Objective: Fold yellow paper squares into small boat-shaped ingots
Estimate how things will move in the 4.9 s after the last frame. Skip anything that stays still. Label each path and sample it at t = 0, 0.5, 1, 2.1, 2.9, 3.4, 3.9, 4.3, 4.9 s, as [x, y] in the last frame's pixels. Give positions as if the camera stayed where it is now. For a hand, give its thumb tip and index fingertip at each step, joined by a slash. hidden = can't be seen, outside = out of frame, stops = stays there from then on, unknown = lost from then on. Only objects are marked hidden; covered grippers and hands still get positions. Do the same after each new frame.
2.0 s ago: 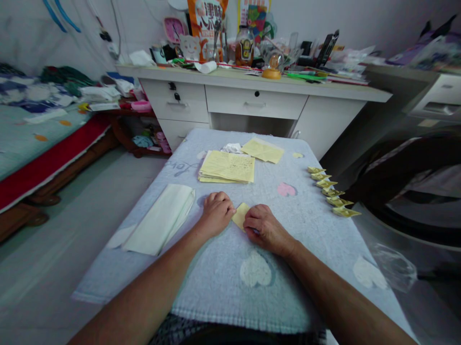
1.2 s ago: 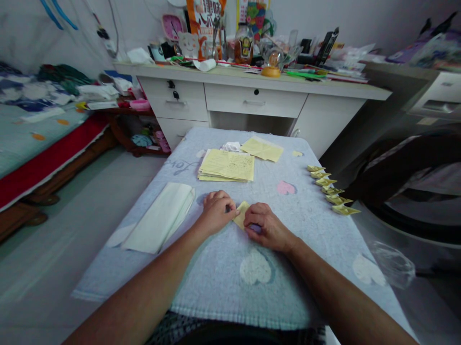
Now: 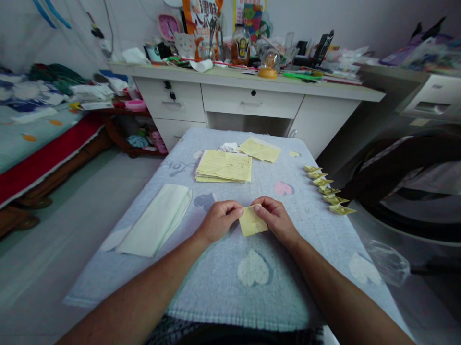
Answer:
left hand: [243, 210]/[243, 218] [240, 212]/[240, 213] [239, 215]/[247, 217] [237, 216]/[239, 218] [246, 220]/[246, 223] [245, 215]/[245, 217] [237, 212]/[235, 214] stops
right hand: [254, 207]/[254, 211] [254, 207]/[255, 201] [254, 213]/[249, 214] [251, 217]/[252, 218] [257, 216]/[257, 218] [255, 217]/[256, 218] [255, 212]/[256, 215] stops

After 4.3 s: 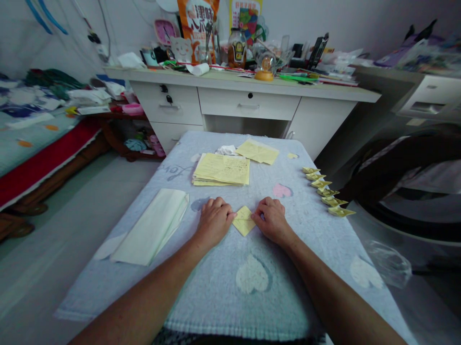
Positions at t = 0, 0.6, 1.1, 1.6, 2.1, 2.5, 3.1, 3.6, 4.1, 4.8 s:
left hand: [234, 214]/[231, 218] [234, 214]/[230, 217] [234, 214]/[230, 217] [228, 210]/[228, 211] [232, 216]/[231, 214] [238, 215]/[232, 213] [239, 216]/[247, 211] [238, 217]/[246, 211] [238, 217]/[246, 212] [240, 216]/[243, 204]
right hand: [253, 215]/[256, 218] [252, 215]/[257, 218] [249, 221]/[238, 220] [253, 227]/[239, 221] [249, 228]/[238, 222] [250, 229]/[238, 219] [248, 239]/[241, 221] [256, 241]/[252, 221] [267, 232]/[262, 224] [250, 217]/[252, 217]

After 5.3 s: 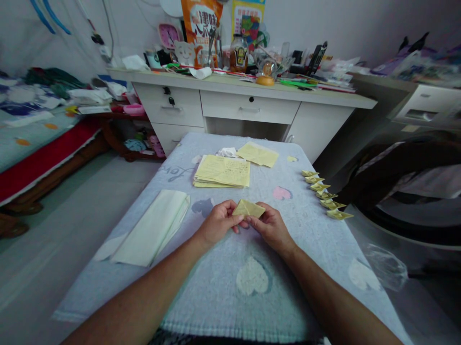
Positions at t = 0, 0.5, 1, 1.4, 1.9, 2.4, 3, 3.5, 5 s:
small folded yellow paper: [248, 209] [247, 215] [245, 220] [245, 217] stops
left hand: [246, 215]/[242, 213] [239, 217]/[244, 210] [236, 225]/[240, 225] [240, 225]/[241, 223] [240, 218]/[236, 221] [236, 216]/[232, 221] [236, 216]/[231, 221] [237, 217]/[243, 214] [241, 227]/[248, 223]
right hand: [246, 218]/[251, 216] [255, 218]/[252, 219] [257, 226]/[250, 224] [252, 224]/[252, 224] [253, 218]/[254, 221] stops

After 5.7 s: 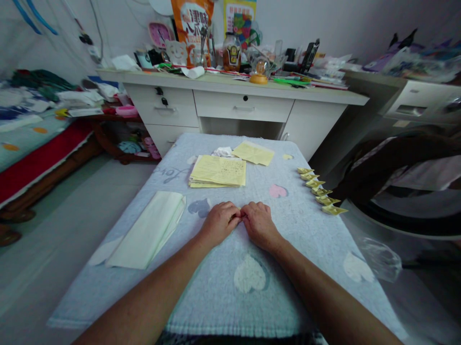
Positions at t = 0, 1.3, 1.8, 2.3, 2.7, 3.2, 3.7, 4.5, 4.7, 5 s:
left hand: [240, 218]/[240, 220] [232, 218]/[228, 214] [229, 218]/[235, 208] [241, 225]/[245, 215] [239, 215]/[238, 203] [239, 211]/[243, 202] [243, 219]/[243, 207] [247, 223]/[239, 216] stops
right hand: [245, 217]/[241, 217] [240, 218]/[243, 211] [254, 217]/[254, 205] [246, 222]/[243, 213] [244, 218]/[244, 212] [242, 220]/[240, 214] [246, 209]/[249, 212] [242, 219]/[248, 216] stops

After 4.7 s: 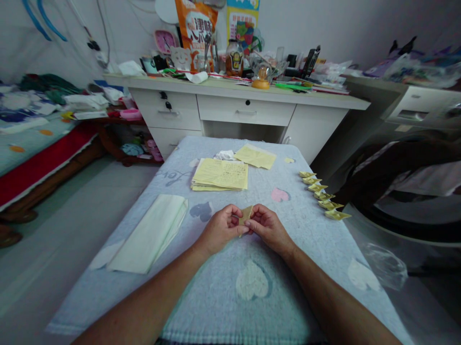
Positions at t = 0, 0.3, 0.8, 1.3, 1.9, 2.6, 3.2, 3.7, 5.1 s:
left hand: [248, 229]/[241, 219] [248, 228]/[242, 217] [246, 223]/[241, 213] [240, 216]/[237, 211] [244, 219]/[239, 208] [248, 228]/[244, 231] [249, 231]/[244, 233] [249, 226]/[243, 230] [236, 224]/[240, 219]
right hand: [245, 223]/[251, 220] [246, 222]/[250, 220] [248, 218]/[250, 215] [250, 221]/[244, 220] [247, 218]/[249, 222] [249, 217]/[249, 224] [250, 216]/[251, 223] [246, 220]/[247, 225] [247, 226]/[240, 221]

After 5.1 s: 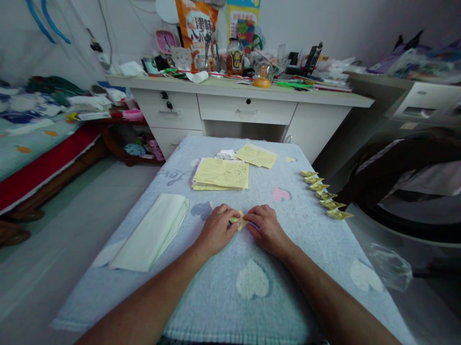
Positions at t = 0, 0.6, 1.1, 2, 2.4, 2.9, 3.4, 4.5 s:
right hand: [248, 226]/[241, 220] [248, 227]/[243, 224] [247, 226]/[245, 225] [247, 223]/[245, 224] [248, 220]/[249, 221] stops

